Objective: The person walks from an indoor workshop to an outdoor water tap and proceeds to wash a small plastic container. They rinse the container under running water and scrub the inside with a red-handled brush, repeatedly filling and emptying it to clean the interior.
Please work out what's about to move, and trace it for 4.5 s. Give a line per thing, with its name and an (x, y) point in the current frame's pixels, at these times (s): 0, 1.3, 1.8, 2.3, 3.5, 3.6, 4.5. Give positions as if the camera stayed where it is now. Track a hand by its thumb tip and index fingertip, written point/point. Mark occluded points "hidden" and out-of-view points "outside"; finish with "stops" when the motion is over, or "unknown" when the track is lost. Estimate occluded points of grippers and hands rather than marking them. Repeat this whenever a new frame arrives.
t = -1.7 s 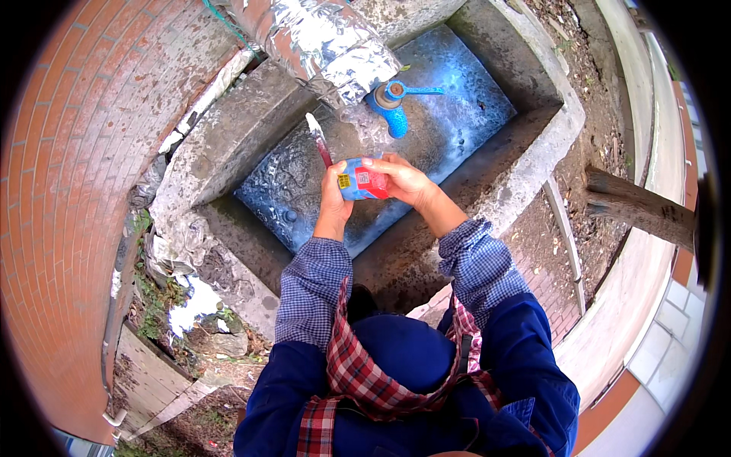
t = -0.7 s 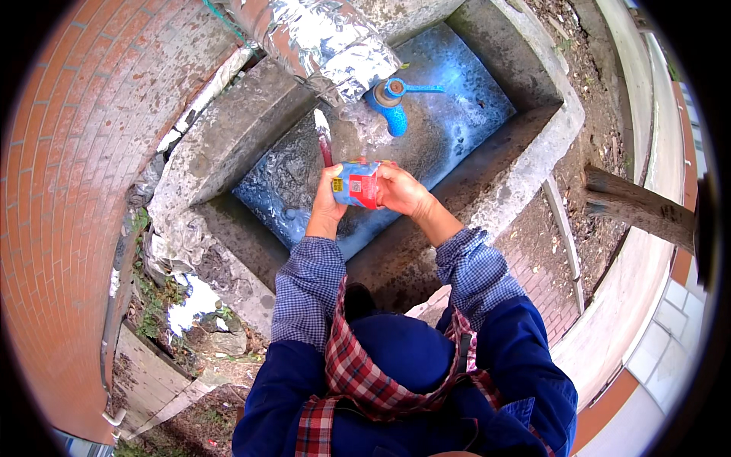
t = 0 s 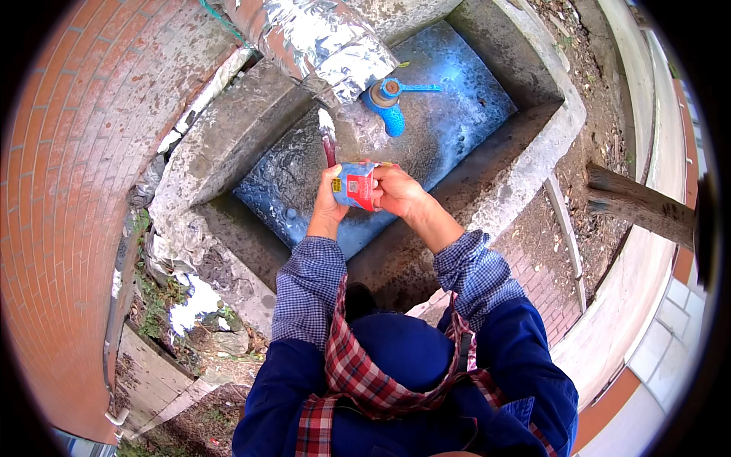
cut plastic bottle container with red and blue label: (355, 185) (350, 171) (352, 175) (345, 170) (349, 172) (345, 170) (348, 177)
left hand: (332, 163)/(361, 162) (333, 152)/(353, 157) (333, 156)/(353, 159) (320, 156)/(343, 153) (329, 161)/(352, 159) stops
right hand: (362, 171)/(362, 166) (361, 156)/(361, 159) (363, 171)/(360, 168) (374, 157)/(371, 151) (347, 165)/(345, 172) (350, 160)/(349, 165) (338, 181)/(335, 183)

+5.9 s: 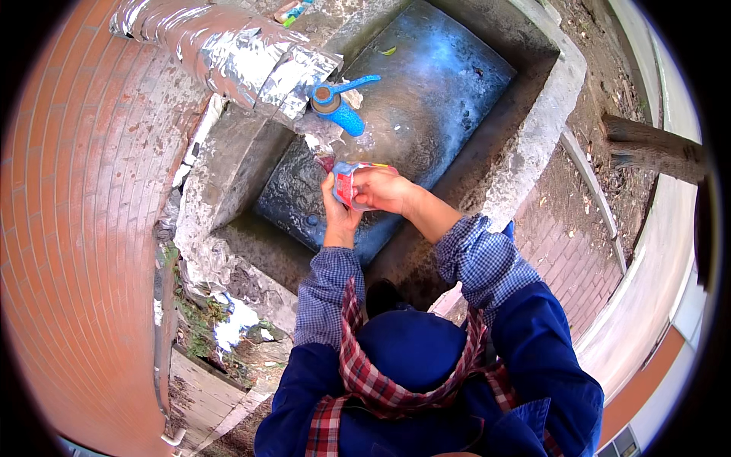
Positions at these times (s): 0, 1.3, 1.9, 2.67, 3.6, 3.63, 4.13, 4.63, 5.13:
cut plastic bottle container with red and blue label: (352, 185) (355, 180) (360, 181) (364, 176) (380, 184) (381, 184) (369, 178) stops
left hand: (328, 172)/(352, 168) (332, 169)/(357, 163) (335, 167)/(355, 162) (338, 165)/(358, 163) (354, 166)/(366, 165) (355, 165)/(367, 164) (342, 163)/(358, 161) stops
right hand: (347, 181)/(343, 182) (357, 176)/(351, 173) (358, 170)/(352, 174) (365, 168)/(359, 168) (377, 165)/(364, 165) (378, 164)/(365, 165) (376, 168)/(361, 172) (375, 172)/(369, 168) (371, 163)/(356, 161)

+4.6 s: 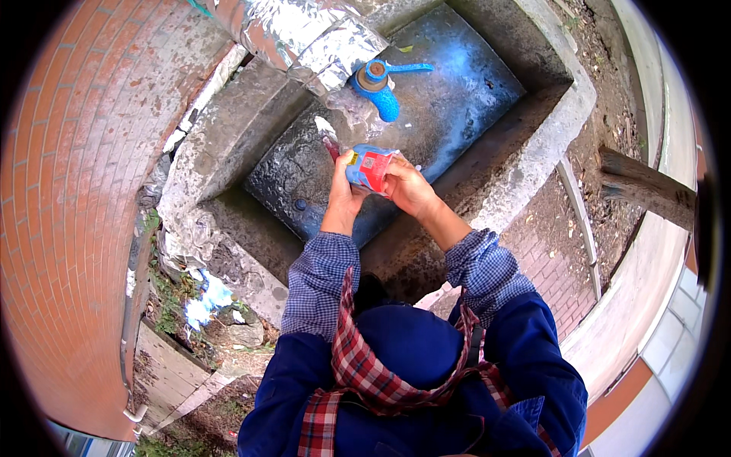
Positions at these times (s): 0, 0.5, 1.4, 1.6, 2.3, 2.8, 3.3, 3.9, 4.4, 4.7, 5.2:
cut plastic bottle container with red and blue label: (371, 169) (376, 171) (337, 154) (333, 153) (360, 155) (337, 165) (355, 162) (358, 164) (365, 172) (370, 174) (367, 184)
red-handled paint brush: (329, 138) (329, 135) (308, 133) (311, 128) (330, 136) (315, 140) (317, 138) (322, 145) (325, 153) (325, 152) (329, 159)
left hand: (346, 150)/(364, 152) (350, 150)/(363, 150) (308, 146)/(338, 135) (307, 147)/(342, 136) (333, 150)/(356, 144) (316, 160)/(341, 148) (321, 158)/(348, 145) (331, 157)/(357, 148) (335, 160)/(363, 153) (335, 162)/(363, 159) (340, 169)/(365, 168)
right hand: (382, 164)/(375, 159) (379, 153)/(363, 150) (389, 130)/(397, 127) (384, 128)/(386, 118) (341, 165)/(344, 163) (345, 154)/(347, 156) (369, 154)/(384, 139) (366, 152)/(375, 145) (379, 158)/(385, 135) (391, 166)/(387, 147) (384, 176)/(375, 166)

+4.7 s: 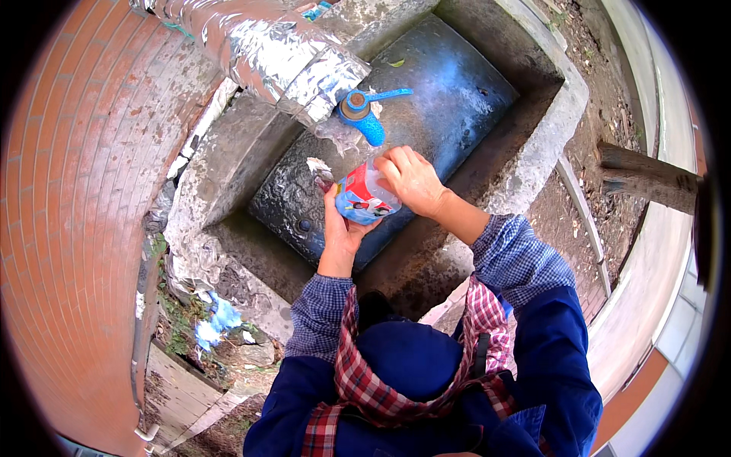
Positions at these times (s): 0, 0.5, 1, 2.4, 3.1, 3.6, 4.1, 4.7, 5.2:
red-handled paint brush: (322, 175) (327, 182) (323, 181) (339, 169) (331, 175) (319, 177) (321, 180) (321, 175) (318, 173)
left hand: (332, 185)/(359, 180) (337, 191)/(362, 188) (335, 188)/(361, 185) (347, 178)/(375, 179) (340, 183)/(367, 177) (334, 185)/(362, 175) (338, 184)/(366, 174) (337, 181)/(363, 171) (334, 177)/(360, 170)
right hand: (387, 185)/(380, 167) (381, 195)/(371, 186) (383, 193)/(371, 181) (401, 193)/(389, 185) (383, 175)/(394, 159) (380, 178)/(385, 173) (392, 179)/(399, 178) (392, 190)/(379, 182) (388, 183)/(386, 176)

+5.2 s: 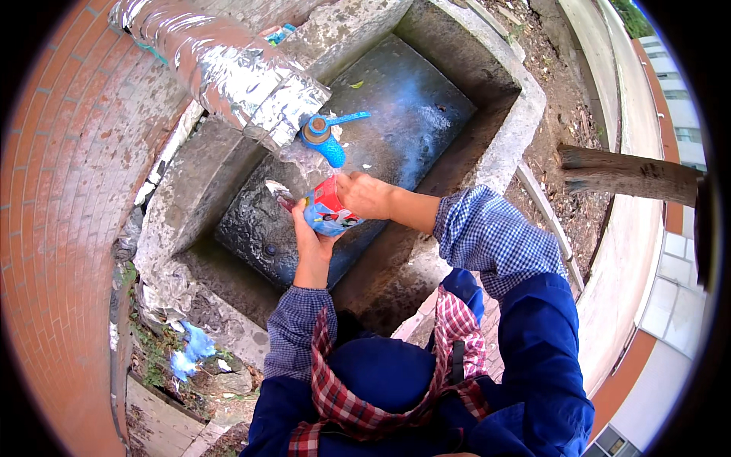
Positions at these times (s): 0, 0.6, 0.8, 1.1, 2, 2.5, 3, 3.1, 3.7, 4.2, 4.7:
cut plastic bottle container with red and blue label: (331, 208) (332, 198) (331, 199) (304, 192) (306, 208) (312, 203) (306, 201) (306, 200) (317, 205) (313, 208) (322, 205)
red-handled paint brush: (282, 197) (283, 188) (283, 189) (257, 189) (254, 206) (258, 194) (246, 203) (247, 203) (265, 197) (262, 199) (268, 195)
left hand: (298, 199)/(323, 192) (303, 186)/(326, 179) (302, 187)/(325, 180) (272, 190)/(293, 176) (273, 215)/(289, 200) (281, 209)/(296, 196) (274, 203)/(287, 193) (273, 202)/(287, 190) (283, 200)/(299, 188) stops
right hand: (351, 202)/(348, 196) (355, 195)/(353, 191) (352, 195)/(348, 190) (342, 187)/(337, 181) (318, 190)/(328, 190) (324, 179)/(337, 179) (320, 180)/(337, 183) (321, 184)/(334, 185) (342, 201)/(336, 195) (338, 204)/(333, 195) (342, 201)/(339, 199)

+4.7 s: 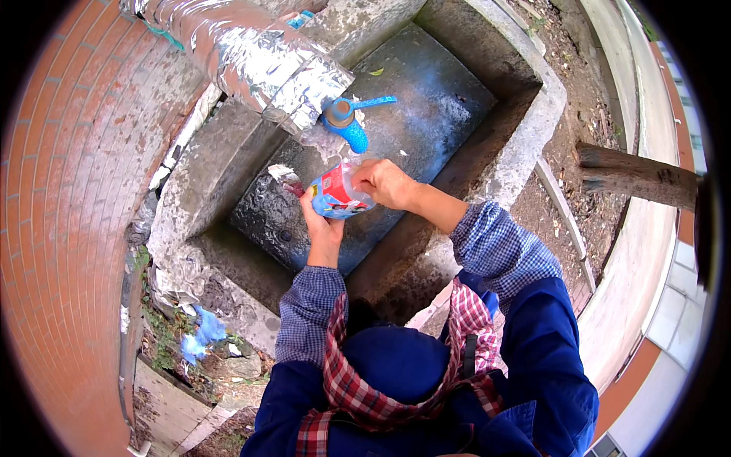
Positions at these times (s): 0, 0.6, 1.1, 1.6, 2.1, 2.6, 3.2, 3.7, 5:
red-handled paint brush: (287, 181) (288, 176) (282, 182) (284, 186) (280, 192) (283, 191) (277, 189) (275, 191) (275, 179)
right hand: (361, 189)/(358, 187) (367, 189)/(364, 190) (382, 168)/(376, 169) (390, 160)/(384, 154) (362, 184)/(360, 176) (371, 185)/(365, 179) (369, 173)/(371, 164) (370, 162)/(371, 156) (370, 187)/(367, 183)

